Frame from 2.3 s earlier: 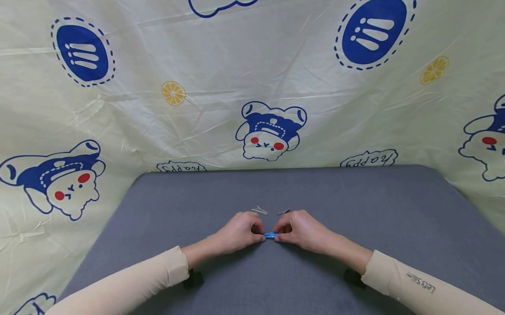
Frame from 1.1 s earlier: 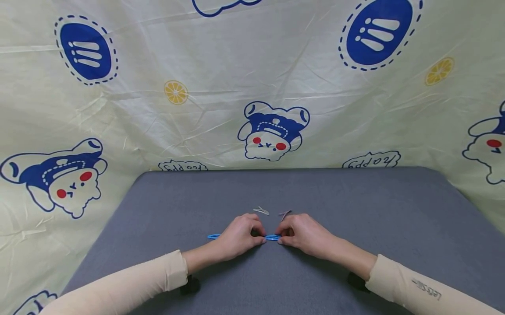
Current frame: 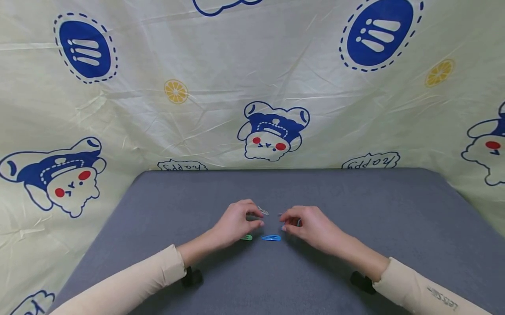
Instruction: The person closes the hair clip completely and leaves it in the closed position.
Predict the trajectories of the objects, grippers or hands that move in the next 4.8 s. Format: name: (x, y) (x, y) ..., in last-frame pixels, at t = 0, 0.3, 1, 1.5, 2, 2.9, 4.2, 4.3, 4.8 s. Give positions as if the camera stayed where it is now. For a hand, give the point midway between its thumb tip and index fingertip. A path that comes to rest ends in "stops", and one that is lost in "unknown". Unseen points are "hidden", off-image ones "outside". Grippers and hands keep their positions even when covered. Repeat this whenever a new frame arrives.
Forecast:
white snap hair clip: (263, 212) (263, 212) (263, 212) (260, 210) (260, 210) (263, 209) (270, 218) (269, 220) (270, 230)
left hand: (272, 220) (267, 213) (261, 207) (260, 209) (260, 209) (257, 208) (260, 219) (261, 221) (263, 230)
right hand: (289, 225) (285, 217) (275, 209) (273, 211) (272, 211) (276, 208) (283, 218) (283, 221) (283, 231)

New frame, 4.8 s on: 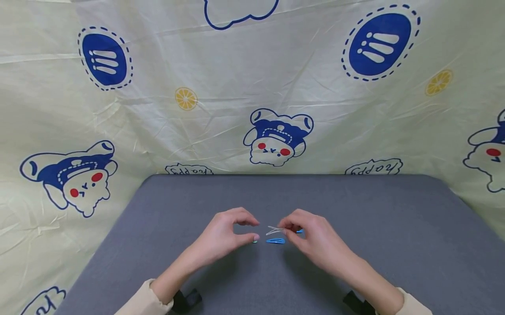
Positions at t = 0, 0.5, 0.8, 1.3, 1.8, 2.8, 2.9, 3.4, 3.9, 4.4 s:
white snap hair clip: (275, 230) (275, 243) (277, 249) (278, 252) (278, 251) (271, 253) stops
left hand: (268, 231) (272, 243) (272, 248) (274, 252) (277, 252) (277, 253) (277, 252) (275, 250) (275, 257) (277, 257)
right hand: (288, 233) (290, 243) (291, 249) (292, 253) (292, 251) (285, 256) stops

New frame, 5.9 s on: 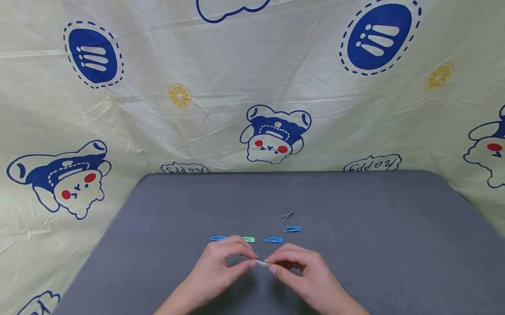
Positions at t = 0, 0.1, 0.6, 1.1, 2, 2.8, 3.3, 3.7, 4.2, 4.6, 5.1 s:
white snap hair clip: (263, 263) (262, 262) (253, 260) (243, 253) (226, 247) (215, 250) (213, 249) (214, 250) stops
left hand: (267, 261) (266, 259) (256, 260) (247, 251) (229, 247) (220, 250) stops
right hand: (277, 263) (275, 262) (267, 258) (257, 250) (240, 247) (230, 251) stops

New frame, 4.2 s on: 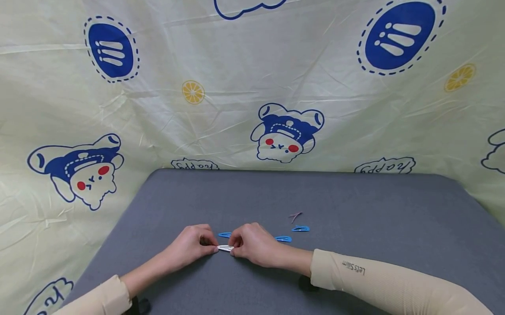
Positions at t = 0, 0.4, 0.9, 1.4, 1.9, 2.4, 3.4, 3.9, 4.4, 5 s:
left hand: (229, 247) (228, 247) (228, 247) (228, 246) (229, 242) (239, 239) (265, 234) (277, 230) (283, 226) (287, 222)
right hand: (239, 250) (239, 250) (239, 250) (242, 251) (247, 247) (255, 239) (284, 230) (297, 228) (308, 225) (314, 221)

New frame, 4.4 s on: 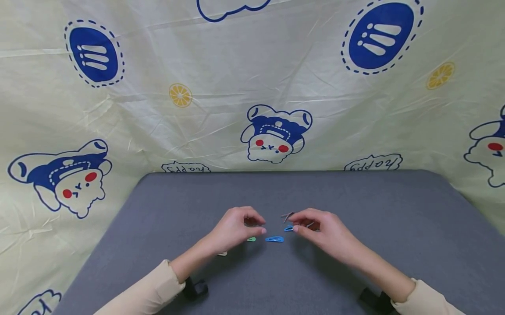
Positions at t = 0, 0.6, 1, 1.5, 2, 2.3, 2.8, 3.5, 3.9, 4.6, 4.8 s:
blue snap hair clip: (290, 228) (290, 228) (290, 228) (293, 229) (293, 229) (292, 231) (291, 231) (285, 225) (282, 224) stops

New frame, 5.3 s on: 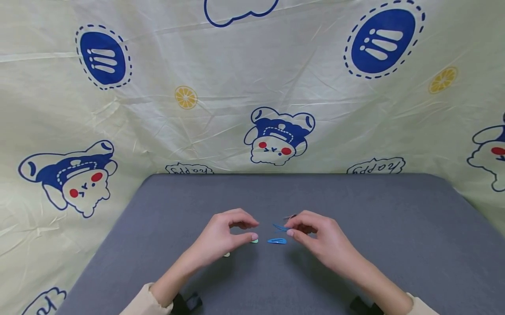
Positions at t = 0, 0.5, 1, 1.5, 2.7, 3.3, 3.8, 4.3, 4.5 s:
blue snap hair clip: (282, 228) (280, 237) (282, 249) (278, 253) (271, 255) stops
left hand: (268, 230) (266, 238) (268, 248) (273, 252) (276, 253) (274, 257) stops
right hand: (295, 230) (293, 239) (294, 247) (291, 252) (286, 256) stops

